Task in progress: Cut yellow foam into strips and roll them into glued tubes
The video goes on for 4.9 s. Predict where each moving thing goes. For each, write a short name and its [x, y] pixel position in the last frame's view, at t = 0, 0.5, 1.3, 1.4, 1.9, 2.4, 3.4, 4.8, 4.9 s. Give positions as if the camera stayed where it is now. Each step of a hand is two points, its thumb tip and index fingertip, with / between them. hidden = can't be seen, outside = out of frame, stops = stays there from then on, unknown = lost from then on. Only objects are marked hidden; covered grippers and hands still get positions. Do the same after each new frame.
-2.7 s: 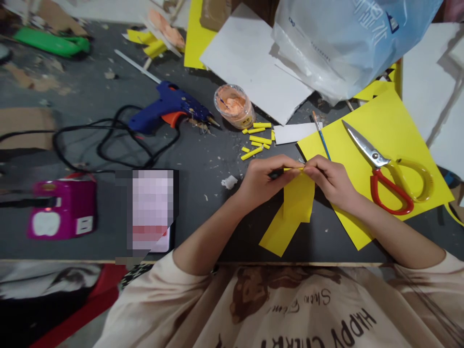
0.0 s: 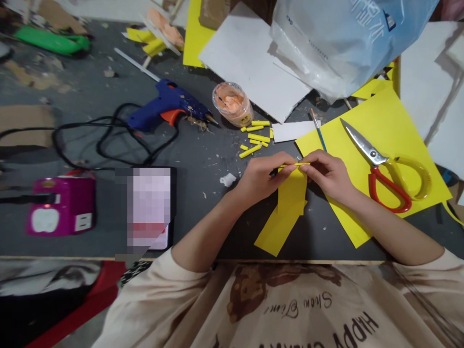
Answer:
yellow foam strip: [292, 189] [293, 187] [295, 188] [296, 186] [294, 184] [295, 183] [296, 180] [298, 176] [298, 175]

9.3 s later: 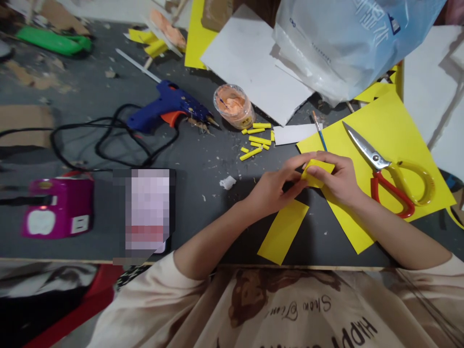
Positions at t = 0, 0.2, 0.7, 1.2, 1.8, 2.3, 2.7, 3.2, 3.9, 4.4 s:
yellow foam strip: [317, 171] [317, 175] [314, 169] [315, 170] [312, 169] [309, 170] [309, 170] [307, 168] [306, 171] [302, 171]
left hand: [305, 183]/[313, 158] [309, 199]/[315, 158] [303, 188]/[306, 159] [303, 186]/[304, 156] [306, 190]/[304, 158] [308, 189]/[303, 156] [309, 187]/[299, 156] [308, 189]/[301, 154] [308, 188]/[301, 159] [304, 175]/[303, 163]
right hand: [305, 167]/[304, 168] [303, 167]/[303, 170] [298, 171]/[308, 174] [297, 170]/[311, 176] [297, 171]/[301, 176] [296, 172]/[303, 178] [293, 175]/[299, 175] [299, 172]/[292, 173] [294, 175]/[311, 184] [297, 174]/[308, 187]

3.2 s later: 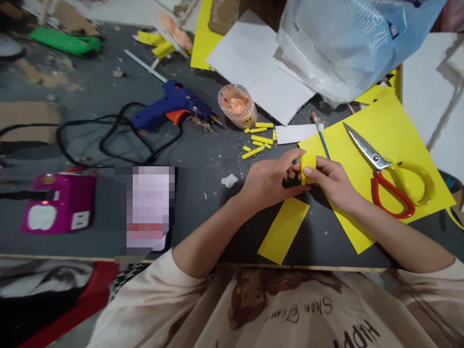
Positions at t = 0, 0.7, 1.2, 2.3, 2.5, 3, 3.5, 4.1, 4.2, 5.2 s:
yellow foam strip: [308, 167] [307, 170] [303, 169] [289, 156] [290, 156] [290, 156] [300, 166] [303, 164] [304, 164] [299, 160]
left hand: [309, 188]/[302, 154] [309, 187]/[302, 158] [305, 173]/[304, 162] [284, 146]/[283, 155] [282, 148]/[285, 159] [285, 147]/[286, 160] [299, 159]/[296, 171] [303, 164]/[296, 169] [305, 166]/[296, 171] [304, 170]/[292, 177]
right hand: [300, 170]/[294, 172] [296, 174]/[312, 183] [298, 172]/[309, 186] unknown

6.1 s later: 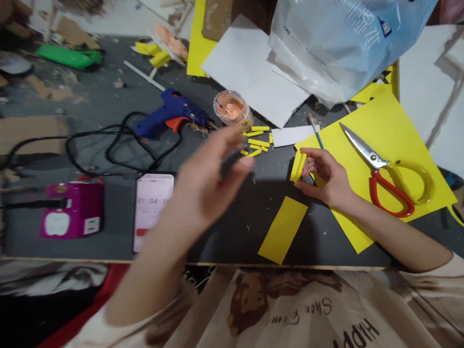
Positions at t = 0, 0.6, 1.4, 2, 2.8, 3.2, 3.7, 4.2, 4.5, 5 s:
yellow foam strip: [298, 167] [301, 163] [305, 158] [300, 164] [297, 171] [300, 167] [300, 164] [300, 156] [295, 168] [300, 163]
blue hot glue gun: [176, 110] [152, 91] [249, 145] [247, 132] [184, 119] [179, 118] stops
left hand: [248, 153]/[242, 128] [160, 116]/[126, 78] [240, 165]/[234, 156] [239, 156]/[233, 148] [200, 154]/[175, 122] [185, 145]/[169, 129] [311, 177]/[294, 145] [300, 166]/[289, 127] [294, 171]/[302, 134] [305, 171]/[301, 164]
right hand: [296, 185]/[298, 153] [298, 183]/[301, 150] [300, 176]/[306, 143] [298, 185]/[301, 150] [297, 189]/[294, 156] [296, 187]/[298, 153] [297, 185]/[299, 153] [300, 175]/[302, 145] [297, 173]/[300, 168] [303, 169]/[306, 164]

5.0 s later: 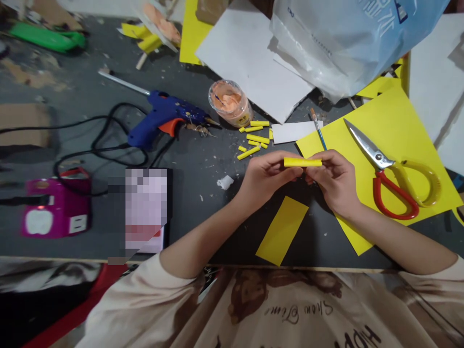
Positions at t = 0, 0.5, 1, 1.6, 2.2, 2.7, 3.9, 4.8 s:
left hand: [307, 171]/[302, 163] [304, 171]/[297, 168] [303, 169]/[295, 165] [300, 168]/[298, 167] [300, 167]/[297, 166] [301, 167]/[295, 165] [285, 155]/[290, 149] [277, 147]/[281, 154]

